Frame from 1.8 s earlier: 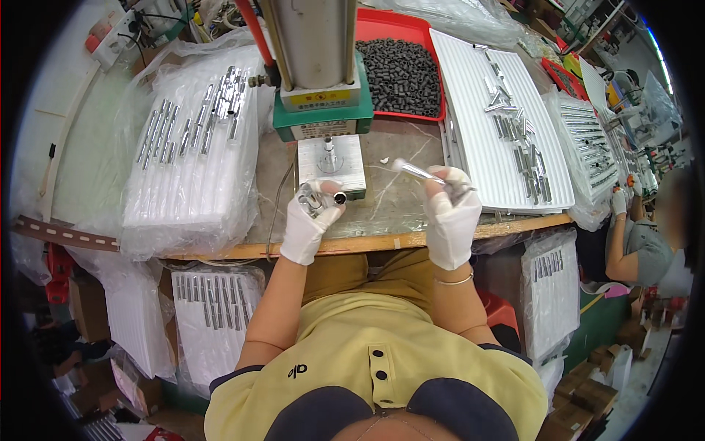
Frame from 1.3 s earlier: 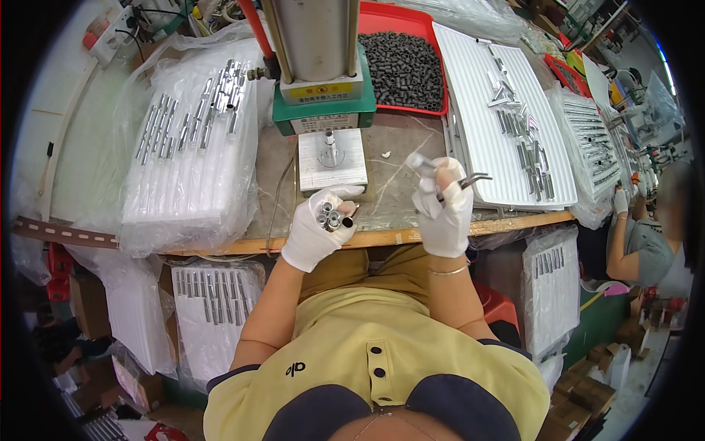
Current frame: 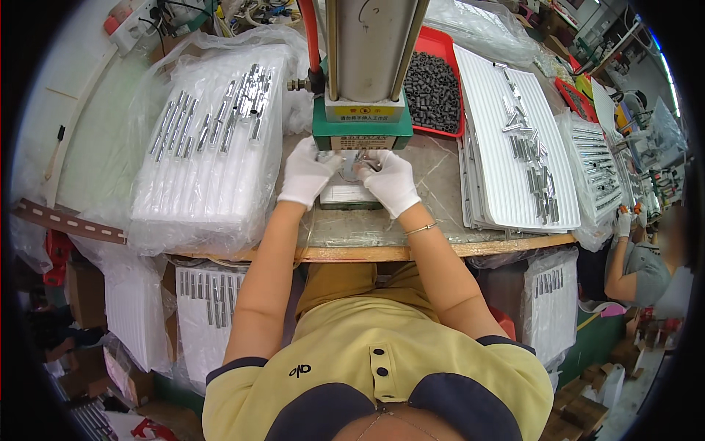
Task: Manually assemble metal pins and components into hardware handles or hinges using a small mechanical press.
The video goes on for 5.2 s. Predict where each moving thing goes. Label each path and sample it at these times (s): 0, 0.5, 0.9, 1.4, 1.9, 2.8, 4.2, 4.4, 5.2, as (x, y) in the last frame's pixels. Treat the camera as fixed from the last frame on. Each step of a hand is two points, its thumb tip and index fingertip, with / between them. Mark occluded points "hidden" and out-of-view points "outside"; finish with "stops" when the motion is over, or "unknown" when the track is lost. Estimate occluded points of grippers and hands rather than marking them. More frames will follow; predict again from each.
metal tweezers: (371, 164) (389, 188) (394, 210) (424, 200) (492, 163) (436, 193) (435, 191) (436, 193) (437, 124)
bunch of chrome tubes: (328, 158) (327, 207) (353, 228) (380, 229) (332, 255) (198, 307) (190, 303) hidden hidden
chrome insert tube with white tip: (350, 165) (349, 193) hidden hidden hidden hidden hidden hidden hidden
left hand: (342, 152)/(334, 141) (343, 220)/(339, 206) (372, 234)/(361, 222) (393, 242)/(390, 241) (341, 275)/(344, 265) (208, 314)/(194, 307) (176, 313)/(166, 313) (156, 238)/(149, 229) (171, 145)/(172, 150)
right hand: (357, 167)/(364, 157) (375, 198)/(376, 177) (379, 214)/(376, 209) (440, 188)/(419, 189) (501, 166)/(482, 164) (446, 184)/(433, 189) (441, 189)/(430, 190) (442, 193)/(435, 190) (438, 131)/(440, 132)

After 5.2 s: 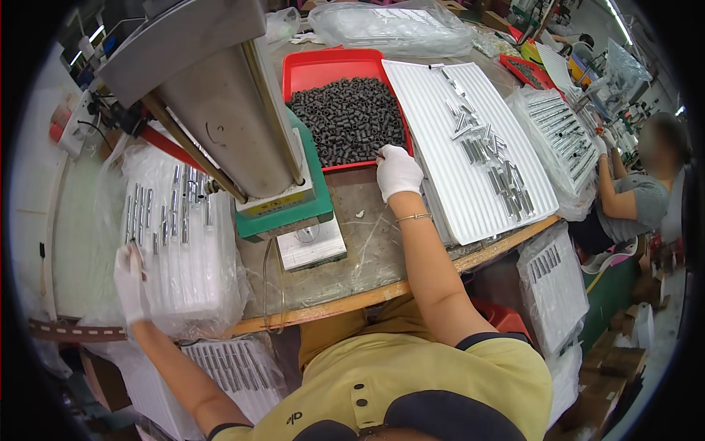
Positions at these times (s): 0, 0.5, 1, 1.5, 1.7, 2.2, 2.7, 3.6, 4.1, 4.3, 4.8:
metal tweezers: (379, 153) (374, 157) (372, 263) (371, 264) (371, 264) (370, 265) (370, 267) (345, 265) (306, 214) (302, 215) (377, 279)
bunch of chrome tubes: (133, 249) (298, 269) (342, 268) (337, 263) (335, 263) (318, 273) (303, 271) (327, 278) (271, 224) (267, 257) (345, 297)
small black plug: hidden hidden (362, 264) (335, 260) (336, 261) hidden hidden hidden hidden hidden hidden
chrome insert tube with white tip: hidden hidden hidden (521, 213) (519, 209) (352, 269) (342, 274) (346, 259) hidden hidden hidden
left hand: (135, 250)/(139, 253) (304, 280)/(297, 267) (352, 269)/(351, 261) (345, 274)/(342, 261) (342, 272)/(337, 259) (326, 278)/(321, 269) (315, 273)/(306, 264) (341, 283)/(331, 269) (281, 226)/(267, 222) (275, 253)/(268, 251) (348, 310)/(352, 303)
right hand: (382, 160)/(385, 160) (375, 160)/(377, 157) (398, 268)/(396, 265) (512, 216)/(522, 216) (514, 212)/(522, 214) (375, 271)/(371, 257) (364, 275)/(365, 259) (341, 278)/(342, 262) (306, 223)/(312, 209) (303, 226)/(310, 208) (361, 288)/(358, 276)

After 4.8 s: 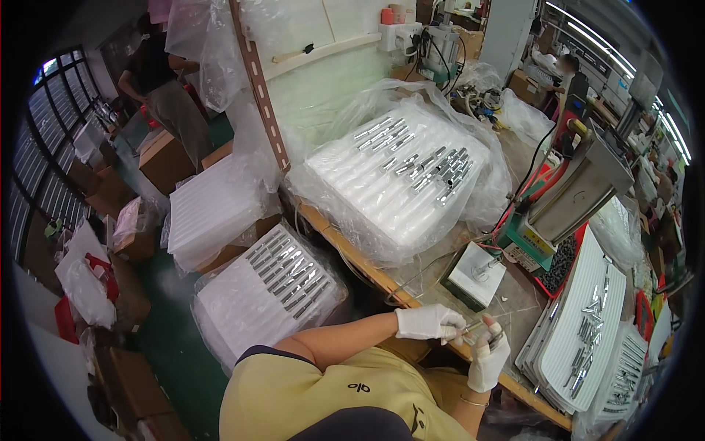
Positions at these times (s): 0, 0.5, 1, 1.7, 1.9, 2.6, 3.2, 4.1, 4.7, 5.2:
metal tweezers: (495, 337) (501, 317) (502, 316) (520, 317) (516, 314) (519, 316) (513, 316) (532, 267) (505, 327) (502, 321)
bunch of chrome tubes: (465, 329) (456, 317) (458, 346) hidden hidden (422, 282) (368, 135) (461, 290) (480, 310) (488, 309)
left hand: (458, 337)/(461, 337) (451, 326)/(455, 318) (456, 357)/(452, 353) (409, 341)/(412, 350) (413, 336)/(408, 350) (420, 301)/(420, 306) (375, 145)/(365, 137) (460, 302)/(463, 292) (480, 321)/(484, 313) (486, 316)/(490, 304)
right hand: (483, 332)/(486, 326) (489, 334)/(488, 323) (509, 324)/(494, 311) (524, 320)/(519, 312) (522, 317)/(514, 311) (520, 318)/(522, 309) (510, 324)/(510, 322) (532, 272)/(529, 270) (514, 339)/(513, 336) (578, 365)/(583, 370)

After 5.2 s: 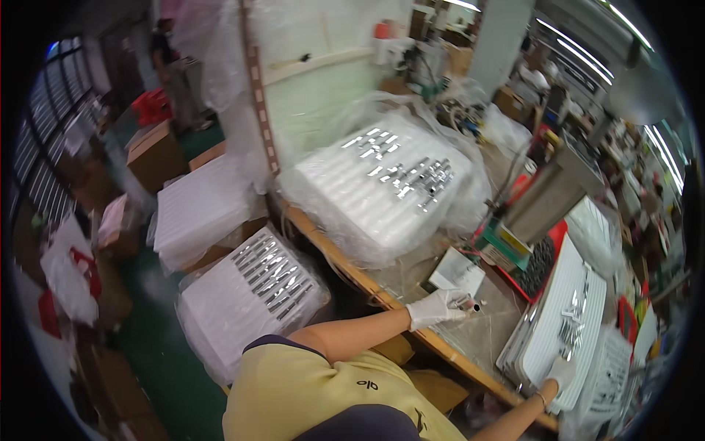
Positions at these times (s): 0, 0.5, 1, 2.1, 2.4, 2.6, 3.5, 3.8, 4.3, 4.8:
metal tweezers: (481, 315) (478, 308) (475, 302) (464, 278) (470, 305) (471, 306) (525, 290) (512, 269) (510, 266) (498, 295)
bunch of chrome tubes: (467, 304) (447, 295) (443, 291) (425, 265) (436, 300) (436, 307) (413, 271) (365, 161) (350, 159) (424, 247)
small black plug: (477, 308) (458, 296) hidden hidden hidden hidden hidden hidden hidden hidden
chrome insert tube with white tip: hidden (574, 337) (463, 297) hidden hidden hidden hidden hidden hidden hidden
left hand: (465, 311)/(469, 300) (449, 301)/(452, 292) (449, 305)/(452, 295) (427, 272)/(429, 269) (439, 313)/(437, 305) (444, 318)/(441, 306) (418, 261)/(418, 251) (373, 164)/(367, 158) (356, 172)/(349, 165) (427, 261)/(427, 251)
right hand: (562, 355)/(567, 360) (567, 340)/(571, 339) (472, 308)/(478, 302) (457, 282)/(471, 277) (459, 306)/(461, 297) (459, 305)/(461, 299) (531, 293)/(525, 287) (510, 270)/(511, 272) (509, 268)/(510, 270) (501, 304)/(501, 300)

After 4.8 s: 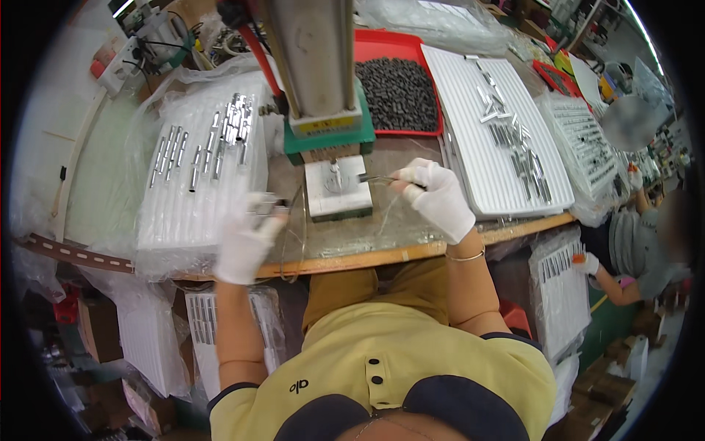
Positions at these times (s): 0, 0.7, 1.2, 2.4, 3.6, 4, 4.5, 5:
metal tweezers: (388, 179) hidden hidden (371, 197) (373, 202) (368, 203) (366, 223) (370, 217)
bunch of chrome tubes: (268, 206) (341, 223) (335, 215) (329, 223) (329, 224) (330, 227) (340, 232) (337, 225)
chrome insert tube with white tip: hidden hidden (534, 184) (364, 211) (363, 213) (360, 216) (355, 226) (356, 219)
left hand: (283, 216)/(275, 205) (355, 230)/(350, 221) (353, 225)/(347, 215) (347, 229)/(342, 216) (345, 231)/(339, 222) (346, 236)/(339, 225) (352, 237)/(345, 228) (361, 232)/(349, 224)
right hand: (399, 186)/(395, 180) (514, 183)/(516, 184) (532, 188)/(537, 188) (371, 218)/(375, 201) (374, 217)/(380, 199) (369, 220)/(374, 204) (364, 231)/(364, 219) (360, 231)/(365, 217)

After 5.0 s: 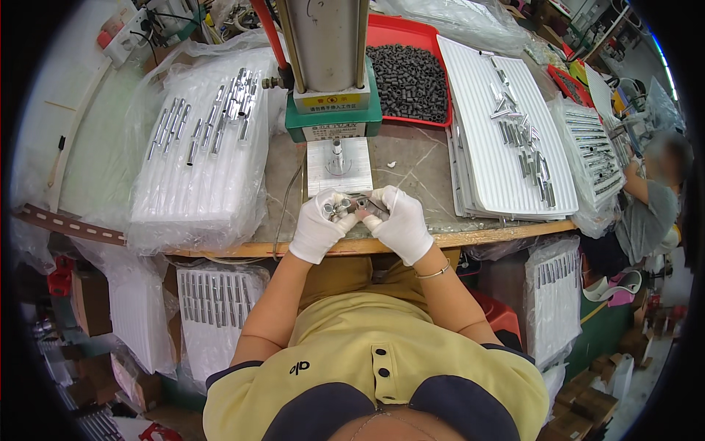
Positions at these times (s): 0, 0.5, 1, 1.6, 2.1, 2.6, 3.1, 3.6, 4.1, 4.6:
metal tweezers: (374, 202) (369, 181) (396, 202) (412, 189) hidden hidden hidden hidden hidden hidden
bunch of chrome tubes: (340, 206) (340, 197) (347, 209) (363, 223) (345, 270) (338, 280) stops
left hand: (364, 216)/(353, 207) (363, 203)/(355, 191) (369, 214)/(364, 202) (366, 222)/(361, 218) (359, 279)/(361, 277) (354, 290)/(353, 285) stops
right hand: (363, 215)/(370, 201) (363, 194)/(374, 174) (379, 208)/(389, 198) (406, 191)/(411, 185) (404, 166)/(409, 164) (399, 166)/(402, 161) (400, 158)/(403, 154) (397, 167)/(396, 162) (394, 168)/(396, 166) (393, 171)/(395, 170)

